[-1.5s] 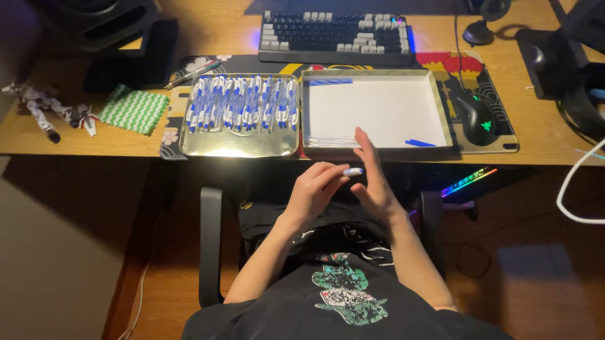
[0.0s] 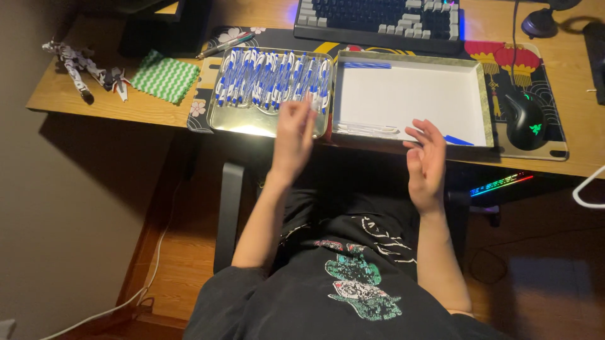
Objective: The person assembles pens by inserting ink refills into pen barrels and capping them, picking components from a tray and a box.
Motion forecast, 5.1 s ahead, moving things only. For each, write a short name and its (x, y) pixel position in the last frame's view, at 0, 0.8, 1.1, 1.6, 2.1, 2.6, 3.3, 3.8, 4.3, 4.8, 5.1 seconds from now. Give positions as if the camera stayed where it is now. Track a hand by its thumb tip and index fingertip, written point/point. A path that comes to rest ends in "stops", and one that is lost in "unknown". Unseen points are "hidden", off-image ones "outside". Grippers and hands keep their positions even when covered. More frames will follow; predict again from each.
blue and white pen: (308, 102) (317, 83) hidden hidden hidden hidden hidden hidden hidden hidden hidden
clear pen barrel with white clip: hidden hidden hidden hidden hidden hidden (295, 74) (382, 164) (393, 165) (357, 138) (348, 150)
thin blue ink refill: hidden hidden hidden hidden hidden hidden (401, 82) (436, 128) (433, 141) (420, 146) (387, 156)
blue pen cap piece: hidden hidden hidden hidden hidden hidden hidden hidden hidden (360, 127) (345, 125)
left hand: (314, 113)/(316, 102) (316, 89)/(314, 81) (307, 90)/(307, 87) (371, 139)/(360, 140) (347, 114)/(347, 114) (310, 97)/(312, 94) (287, 92)/(291, 73) (371, 171)/(380, 155) (382, 180)/(386, 172) (354, 147)/(366, 144) (349, 144)/(353, 134)
right hand: (411, 150)/(427, 122) (412, 146)/(418, 126) (423, 128)/(416, 120) (389, 132)/(385, 125) (370, 88)/(365, 74) (376, 67)/(370, 69) (404, 86)/(397, 91) (436, 133)/(422, 140) (429, 143)/(418, 149) (415, 143)/(406, 143) (385, 153)/(371, 151)

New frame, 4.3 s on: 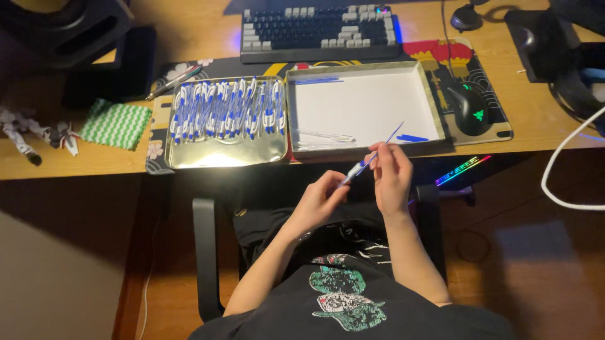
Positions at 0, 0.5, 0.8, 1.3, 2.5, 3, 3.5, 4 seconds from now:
clear pen barrel with white clip: (354, 173) (315, 154) (307, 167) (310, 162) (328, 176) (336, 179) stops
thin blue ink refill: (385, 144) (373, 152) (343, 167) (338, 176) hidden (407, 139) (421, 116) (422, 115)
blue pen cap piece: hidden (314, 142) (300, 143) (289, 148) (338, 171) (387, 141) (400, 140) (414, 138)
left hand: (346, 189)/(349, 181) (313, 163)/(324, 157) (307, 161)/(309, 150) (312, 161)/(309, 151) (334, 180)/(332, 173) (341, 183)/(344, 176) stops
right hand: (382, 147)/(372, 154) (368, 150)/(359, 151) (340, 165)/(328, 165) (329, 172)/(317, 167) (333, 174)/(331, 167) (389, 135)/(388, 135) (414, 123)/(412, 124) (406, 118)/(412, 120)

